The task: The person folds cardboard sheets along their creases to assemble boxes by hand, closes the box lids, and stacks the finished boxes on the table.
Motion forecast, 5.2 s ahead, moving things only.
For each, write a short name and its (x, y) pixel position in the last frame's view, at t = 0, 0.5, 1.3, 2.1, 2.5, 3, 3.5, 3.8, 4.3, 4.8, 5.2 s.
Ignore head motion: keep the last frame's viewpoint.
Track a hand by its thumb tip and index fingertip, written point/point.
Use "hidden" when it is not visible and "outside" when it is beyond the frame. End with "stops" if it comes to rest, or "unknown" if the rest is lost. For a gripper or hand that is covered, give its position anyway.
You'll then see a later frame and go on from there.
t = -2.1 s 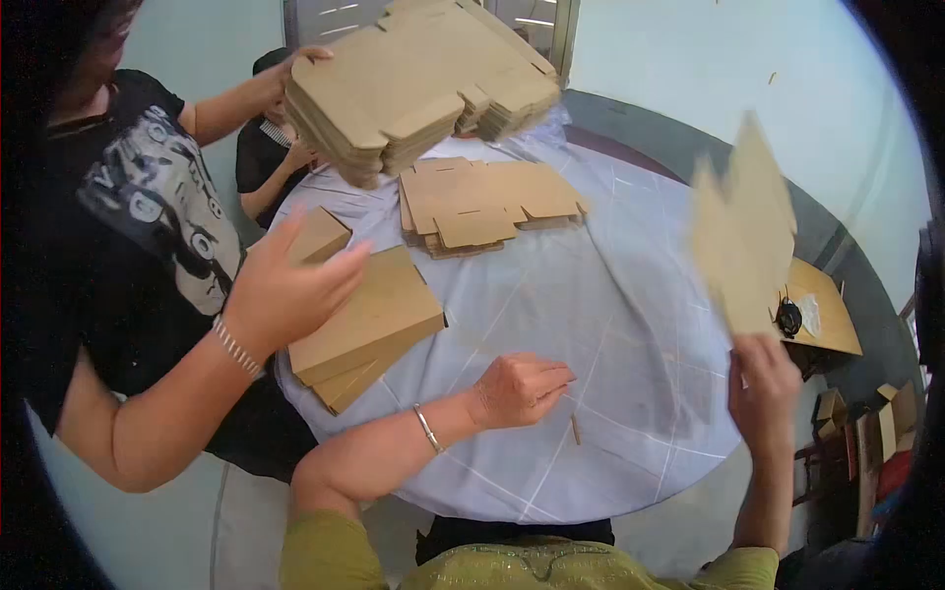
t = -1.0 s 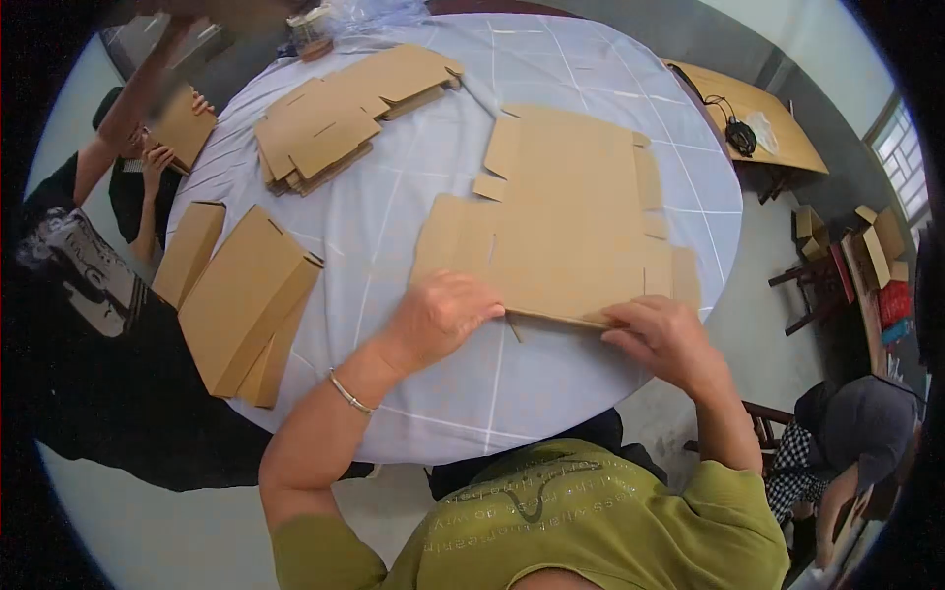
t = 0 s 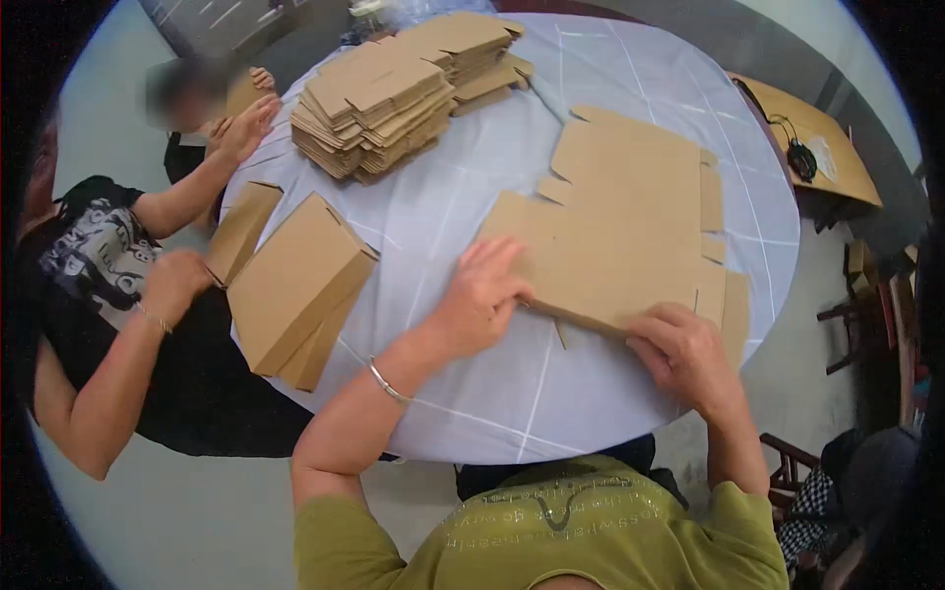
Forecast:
brown cardboard mailer box: (623, 229) (600, 224) (610, 225) (625, 228) (632, 229) (635, 235) (650, 249) (674, 258) (701, 263) (682, 259) (624, 247)
left hand: (506, 298)/(521, 290) (508, 316)/(530, 304) (514, 296)/(491, 220) (527, 312)/(537, 262) (552, 272)/(532, 278) (539, 270)/(543, 256) (533, 250)/(539, 231) (575, 281)/(585, 258) (621, 371)/(616, 357) (613, 365)/(609, 346) (600, 360)/(608, 351)
right hand: (639, 343)/(637, 329) (598, 348)/(599, 337) (598, 344)/(601, 332) (599, 339)/(606, 331) (601, 342)/(608, 333) (598, 346)/(600, 338) (586, 352)/(591, 348) (590, 361)/(599, 356) (658, 372)/(666, 366) (646, 375)/(648, 368) (687, 373)/(696, 357)

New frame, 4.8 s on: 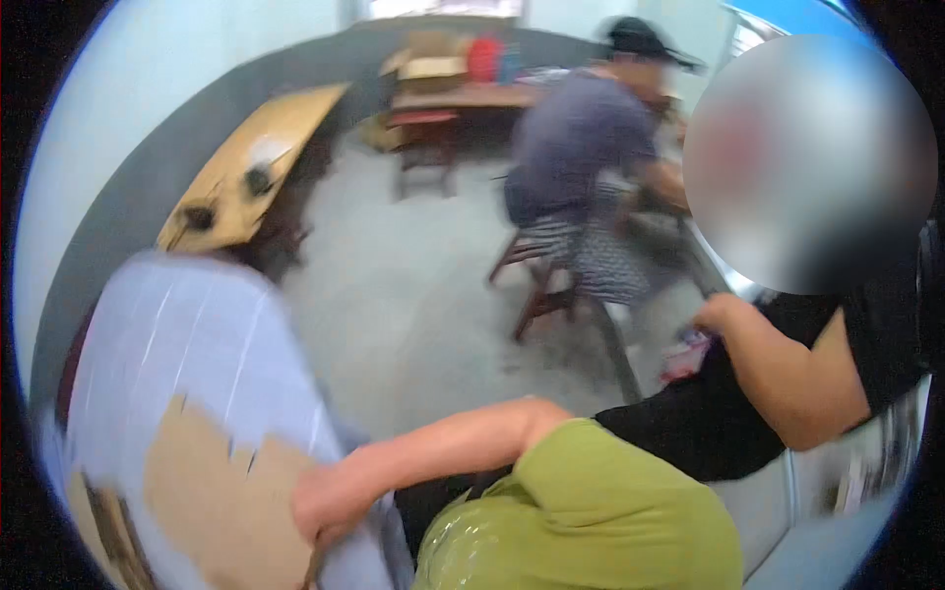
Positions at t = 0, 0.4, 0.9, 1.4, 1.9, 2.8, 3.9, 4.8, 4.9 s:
brown cardboard mailer box: (229, 501) (226, 537) (223, 541) (225, 547) (225, 558) (232, 573) (220, 557) (208, 551) (213, 547)
left hand: (310, 587)/(299, 578) (316, 578)/(307, 574) (324, 573)/(302, 547) (321, 571)/(296, 550) (321, 572)/(295, 556) (324, 577)/(283, 577) outside outside/(199, 583) outside/(208, 581)
right hand: (326, 548)/(323, 541) (328, 509)/(312, 501) (340, 546)/(313, 542) (301, 485)/(295, 462) (271, 529)/(290, 528) (278, 535)/(282, 521) (243, 494)/(238, 479) (240, 502)/(207, 479) (242, 496)/(208, 476)

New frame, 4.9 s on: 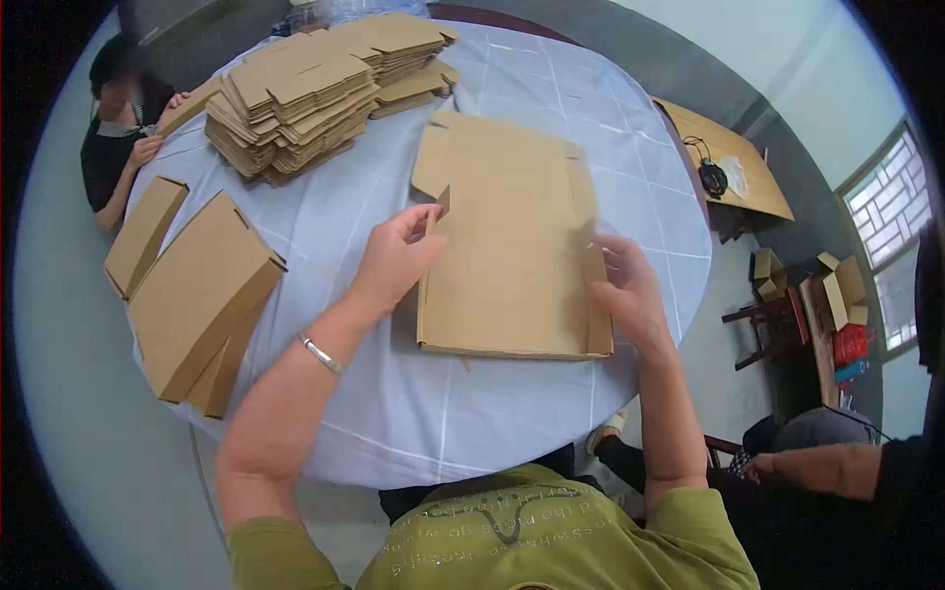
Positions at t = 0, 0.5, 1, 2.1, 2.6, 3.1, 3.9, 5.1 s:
brown cardboard mailer box: (512, 239) (508, 238) (505, 238) (509, 228) (514, 232) (516, 234) (527, 252) (540, 277)
left hand: (442, 240)/(444, 219) (442, 229)/(431, 214) (439, 219)/(441, 222) (427, 217)/(429, 207) (427, 220)/(436, 207) (428, 221)/(437, 204) (438, 249)/(446, 230) (438, 259)/(459, 242)
right hand: (595, 285)/(598, 239) (594, 267)/(593, 241) (588, 267)/(588, 243) (590, 263)/(595, 236) (592, 264)/(600, 238) (597, 267)/(602, 243) (631, 245)/(626, 235) (625, 287)/(629, 273)

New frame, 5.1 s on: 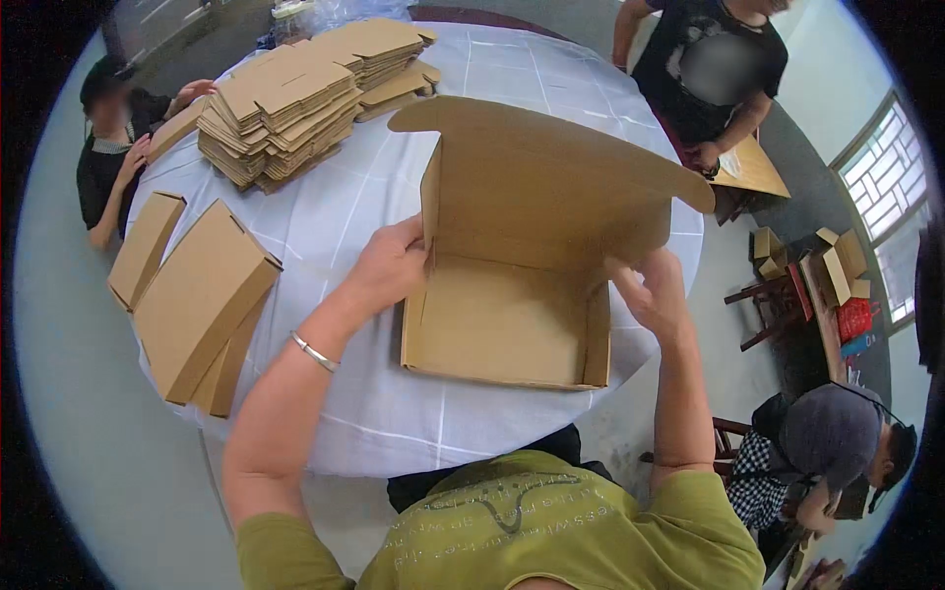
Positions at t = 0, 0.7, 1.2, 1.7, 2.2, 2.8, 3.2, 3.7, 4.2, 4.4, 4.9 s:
brown cardboard mailer box: (524, 258) (518, 296) (520, 280) (522, 310) (521, 320) (519, 340) (521, 345) (532, 213) (461, 180) (440, 176) (444, 193)
left hand: (424, 247)/(444, 231) (420, 275)/(453, 215) (430, 284)/(455, 214) (429, 287)/(461, 242) (423, 293)/(448, 259) (412, 331)/(462, 272) (412, 357)/(467, 262) (405, 210)/(433, 185) (332, 184)/(348, 152) (311, 177)/(332, 147) (367, 174)/(364, 169)
right hand: (610, 263)/(613, 249) (602, 311)/(615, 269) (598, 291)/(614, 263) (593, 304)/(612, 261) (602, 358)/(620, 275) (615, 355)/(619, 313) (608, 362)/(612, 315) (671, 199)/(613, 180) (564, 163)/(570, 113) (532, 144)/(530, 114) (539, 157)/(534, 130)

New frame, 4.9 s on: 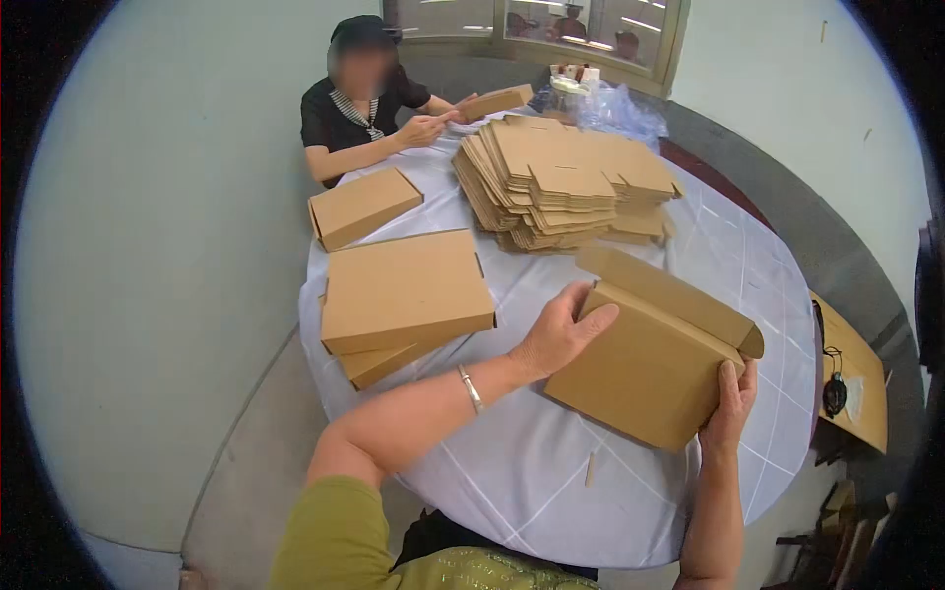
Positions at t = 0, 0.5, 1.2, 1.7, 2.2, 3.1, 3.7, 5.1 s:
brown cardboard mailer box: (650, 354) (646, 356) (638, 376) (640, 384) (640, 389) (632, 391) (624, 386) (636, 370)
left hand: (611, 308)/(604, 297) (613, 307)/(605, 303) (599, 295)/(610, 321) (605, 303)/(618, 330) unknown
right hand: (725, 364)/(731, 337) (720, 365)/(724, 342) (754, 364)/(735, 339) (747, 359)/(739, 335) (744, 359)/(735, 346) (740, 356)/(728, 351) (723, 373)/(727, 356) (710, 377)/(724, 345)

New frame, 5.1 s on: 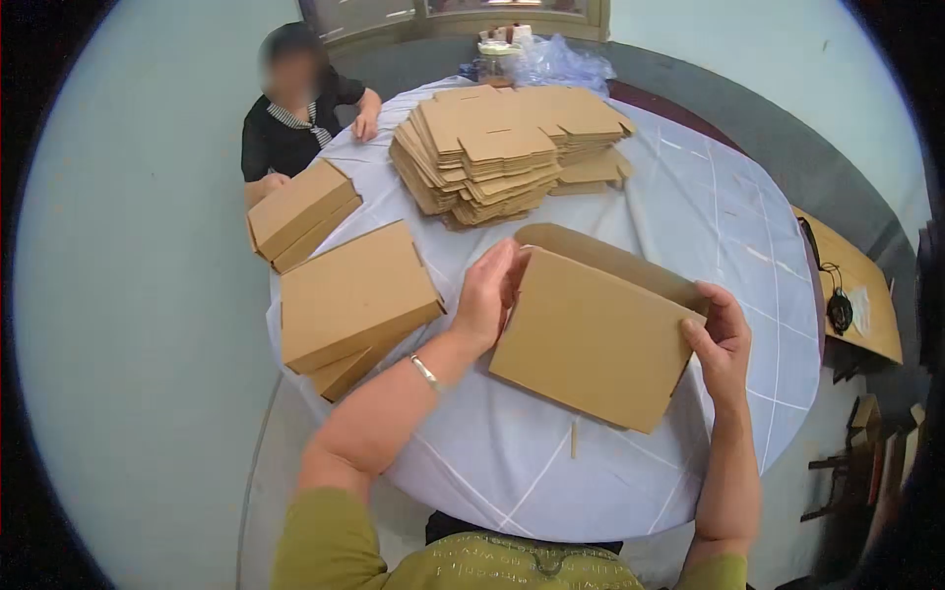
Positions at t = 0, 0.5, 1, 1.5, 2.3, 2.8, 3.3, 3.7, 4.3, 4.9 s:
brown cardboard mailer box: (598, 332) (599, 336) (592, 346) (599, 351) (594, 357) (600, 367) (608, 384) (615, 391) (622, 394) (621, 401)
left hand: (508, 243)/(532, 246) (525, 249)/(533, 247) (534, 263)/(542, 254) (544, 264)/(553, 255) (554, 266)/(550, 271) (551, 297)/(529, 292) (547, 352)/(542, 317) (545, 359)/(558, 327) (553, 339)/(552, 328) (546, 352)/(547, 343)
right hand: (686, 325)/(696, 286) (694, 332)/(706, 290) (698, 337)/(706, 293) (704, 337)/(710, 292) (701, 338)/(706, 292) (705, 351)/(709, 301) (709, 365)/(714, 311) (701, 334)/(699, 296) (706, 321)/(704, 284) (705, 324)/(699, 287)

